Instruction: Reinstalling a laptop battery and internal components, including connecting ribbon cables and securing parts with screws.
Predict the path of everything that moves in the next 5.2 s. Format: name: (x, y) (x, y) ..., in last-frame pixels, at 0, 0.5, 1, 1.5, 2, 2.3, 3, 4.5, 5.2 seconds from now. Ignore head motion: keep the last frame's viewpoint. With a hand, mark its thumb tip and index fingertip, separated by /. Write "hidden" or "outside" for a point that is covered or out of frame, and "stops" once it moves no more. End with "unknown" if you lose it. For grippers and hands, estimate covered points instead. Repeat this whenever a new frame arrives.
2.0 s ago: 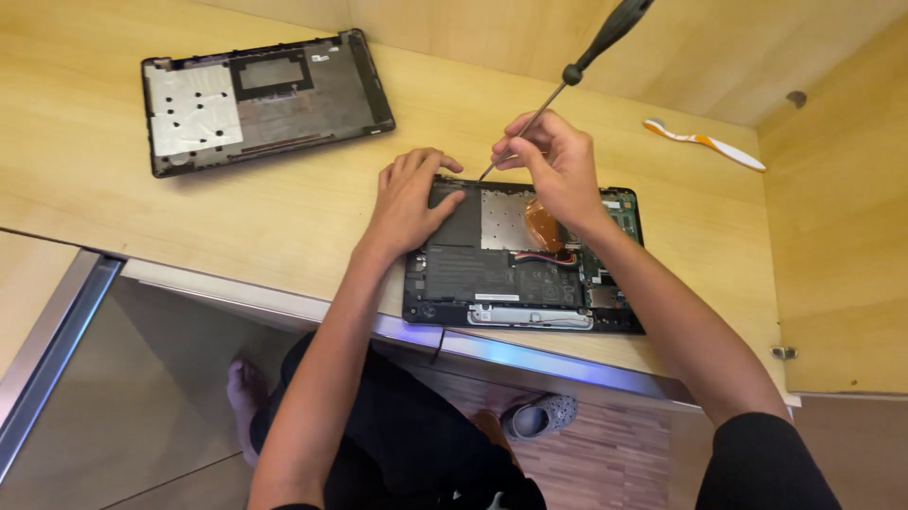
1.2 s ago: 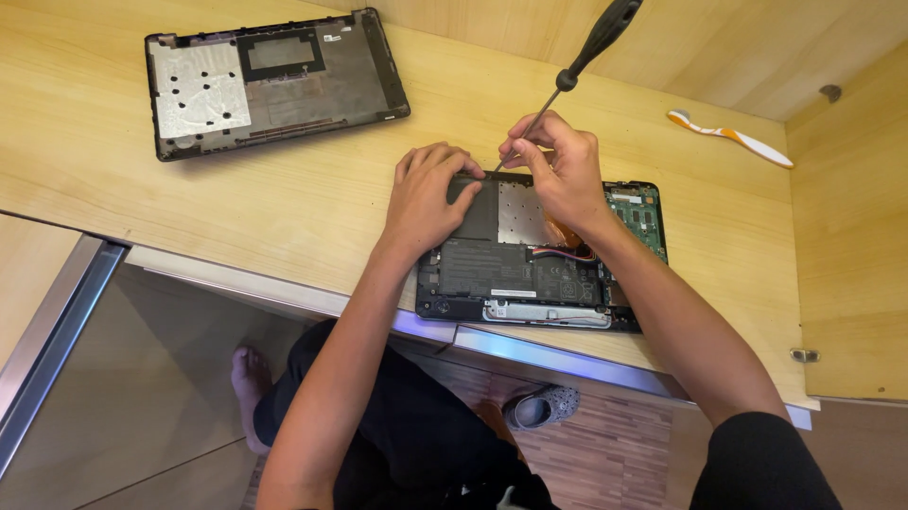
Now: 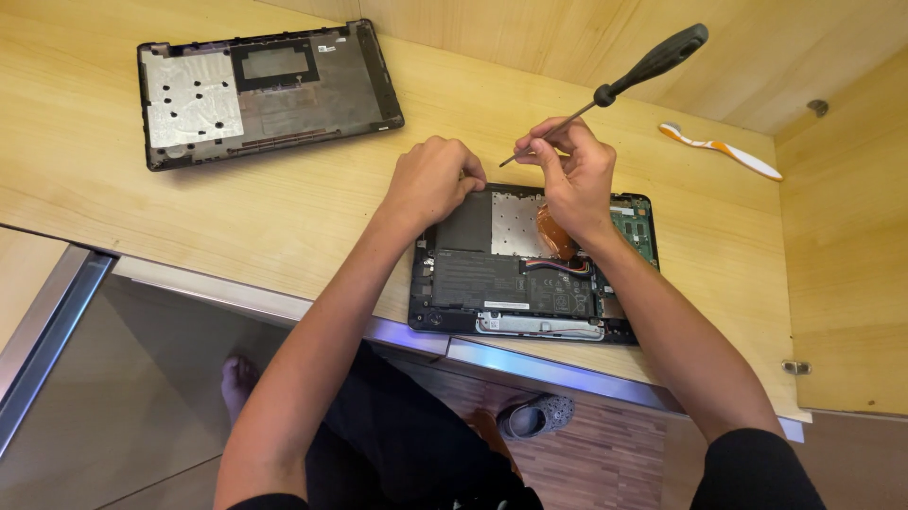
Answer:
black-handled screwdriver: (604, 95) (613, 92) (608, 92) (616, 86) (613, 84) (609, 84) (598, 99) (497, 160) (474, 179)
left hand: (471, 184)/(482, 183) (473, 187)/(481, 184) (475, 189)/(483, 186) (477, 179)/(471, 182) (426, 245)/(422, 251) (431, 245)/(425, 250) (433, 262)/(431, 254) (419, 260)/(422, 253) (449, 248)/(447, 242)
right hand: (534, 138)/(529, 134) (534, 139)/(532, 134) (533, 141)/(530, 137) (538, 137)/(538, 132) (538, 135)/(539, 132) (534, 137)/(537, 134) (518, 153)/(519, 151) (444, 222)/(441, 217) (430, 232)/(437, 229)

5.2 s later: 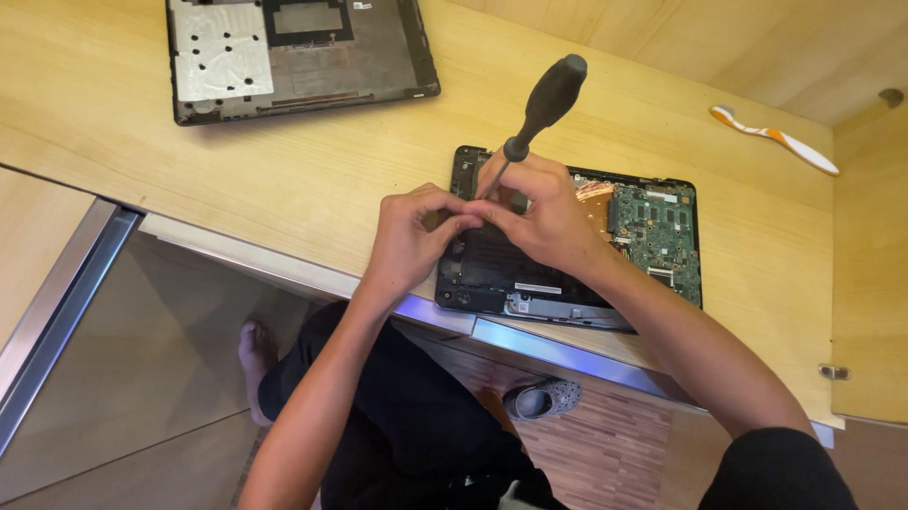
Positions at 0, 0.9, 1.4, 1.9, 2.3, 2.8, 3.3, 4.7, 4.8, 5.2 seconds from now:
black-handled screwdriver: (516, 149) (483, 159) (500, 164) (522, 153) (666, 77) (604, 47) (559, 74) (523, 66) (517, 67) (527, 58)
left hand: (481, 222)/(480, 216) (482, 220)/(471, 222) (482, 219)/(486, 222) (487, 220)/(493, 211) (482, 215)/(464, 149) (476, 220)/(478, 191) (476, 218)/(481, 193) (505, 152)/(500, 130) (499, 152)/(505, 138) (507, 155)/(506, 146)
right hand: (465, 203)/(473, 201) (462, 208)/(458, 211) (461, 212)/(469, 206) (470, 198)/(476, 199) (586, 102)/(566, 107) (543, 92)/(531, 112) (511, 112)/(504, 129) (490, 124)/(487, 121) (490, 129)/(481, 121) (495, 120)/(492, 109)

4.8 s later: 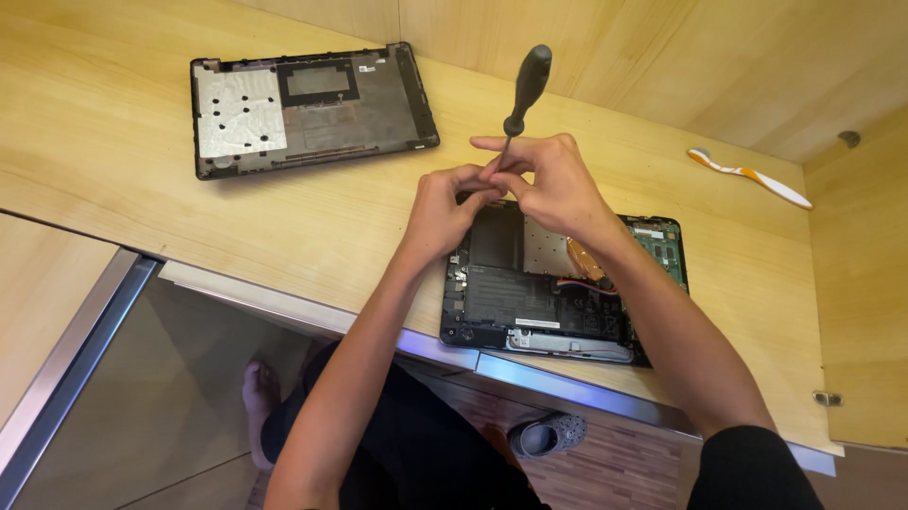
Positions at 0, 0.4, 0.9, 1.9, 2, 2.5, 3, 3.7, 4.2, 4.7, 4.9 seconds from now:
black-handled screwdriver: (514, 125) (522, 118) (514, 117) (813, 292) (814, 302) (808, 314) (804, 319) (732, 320) (718, 309) (702, 299) (705, 284)
left hand: (499, 197)/(504, 184) (506, 200)/(505, 192) (514, 198)/(486, 189) (611, 341)/(619, 326) (611, 345)/(619, 330) (611, 344)/(615, 336) (613, 344)/(618, 335) (631, 346)/(634, 331) (650, 344)/(653, 343) (648, 344)/(649, 333) (650, 340)/(653, 336)
right hand: (490, 178)/(482, 171) (494, 170)/(492, 161) (494, 166)/(495, 162) (750, 302)/(728, 306) (755, 312)/(731, 314) (754, 321)/(733, 323) (739, 325)/(718, 328) (678, 327)/(674, 329) (666, 330)/(662, 326) (667, 327)/(658, 324) (660, 322)/(660, 316)

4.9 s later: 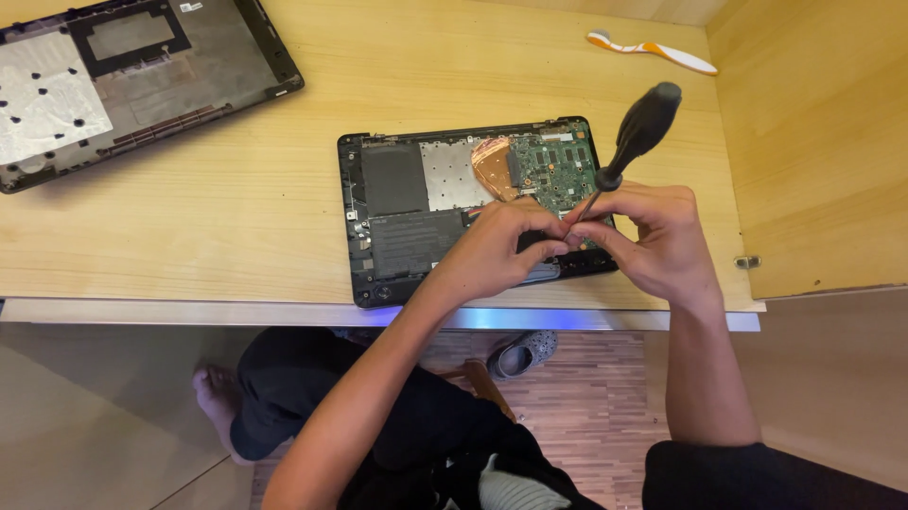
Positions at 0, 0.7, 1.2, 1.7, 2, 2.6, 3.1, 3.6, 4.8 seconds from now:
black-handled screwdriver: (607, 178) (616, 200) (651, 226) (640, 238) (767, 141) (696, 44) (675, 59) (651, 78) (669, 119)
left hand: (569, 251)/(570, 245) (569, 256)/(569, 253) (577, 275)/(580, 261) (570, 271)/(574, 265) (574, 270)/(586, 229) (583, 221)/(597, 176) (579, 194)/(580, 168) (581, 190)/(583, 175) (611, 202)/(608, 192)
right hand: (572, 230)/(570, 224) (570, 239)/(578, 232) (575, 252)/(581, 241) (576, 252)/(581, 245) (651, 183)/(647, 180) (696, 38)/(685, 39) (631, 143)/(623, 144) (614, 156)/(611, 161) (627, 175)/(619, 175)

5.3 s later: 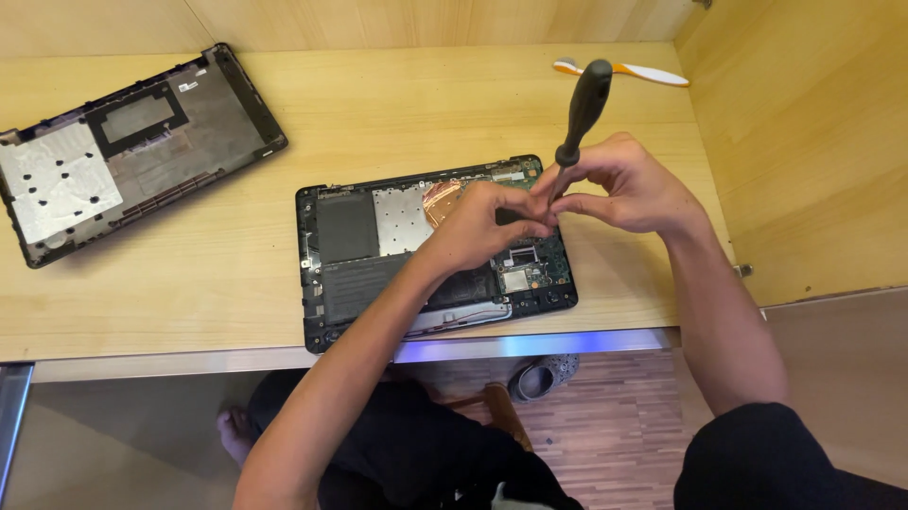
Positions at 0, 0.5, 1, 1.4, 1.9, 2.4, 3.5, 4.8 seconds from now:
black-handled screwdriver: (567, 154) (580, 161) (589, 153) (610, 108) (506, 24) (416, 74) (402, 93) (330, 97)
left hand: (552, 235)/(555, 225) (551, 235)/(556, 222) (554, 235)/(561, 225) (530, 179)/(537, 160) (335, 235)/(340, 227) (352, 242)/(355, 238) (351, 236)/(355, 227) (354, 175)/(360, 169)
right hand: (549, 209)/(537, 196) (555, 213)/(542, 202) (560, 210)/(541, 197) (569, 170)/(563, 180) (452, 100)/(442, 101) (381, 127)/(372, 132) (374, 144)/(364, 146) (321, 155)/(339, 156)

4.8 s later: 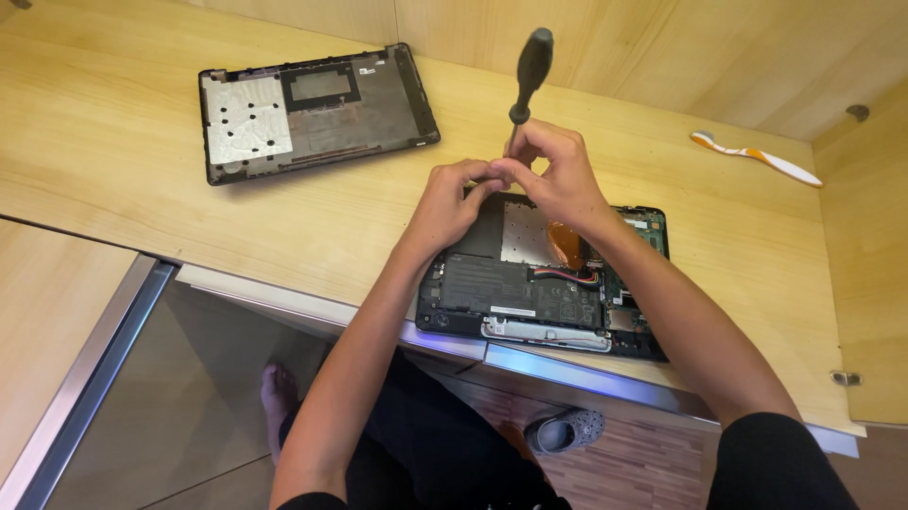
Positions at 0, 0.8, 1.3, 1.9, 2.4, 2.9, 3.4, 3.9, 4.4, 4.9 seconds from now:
black-handled screwdriver: (519, 113) (516, 132) (512, 119) (515, 111) (603, 75) (674, 123) (645, 145) (642, 147) stops
left hand: (503, 184)/(511, 180) (507, 188)/(503, 184) (513, 191)/(504, 174) (507, 184)/(512, 182) (517, 194)/(524, 148) (605, 338)/(611, 288) (618, 362)/(627, 306) (599, 356)/(611, 290) (606, 352)/(617, 326) (607, 353)/(617, 315)
right hand: (491, 158)/(506, 164) (488, 176)/(504, 168) (501, 162)/(495, 158) (499, 159)/(502, 161) (549, 133)/(549, 131) (710, 168)/(694, 150) (682, 176)/(675, 172) (674, 178)/(672, 177) (665, 179)/(667, 176) (707, 172)/(702, 169)

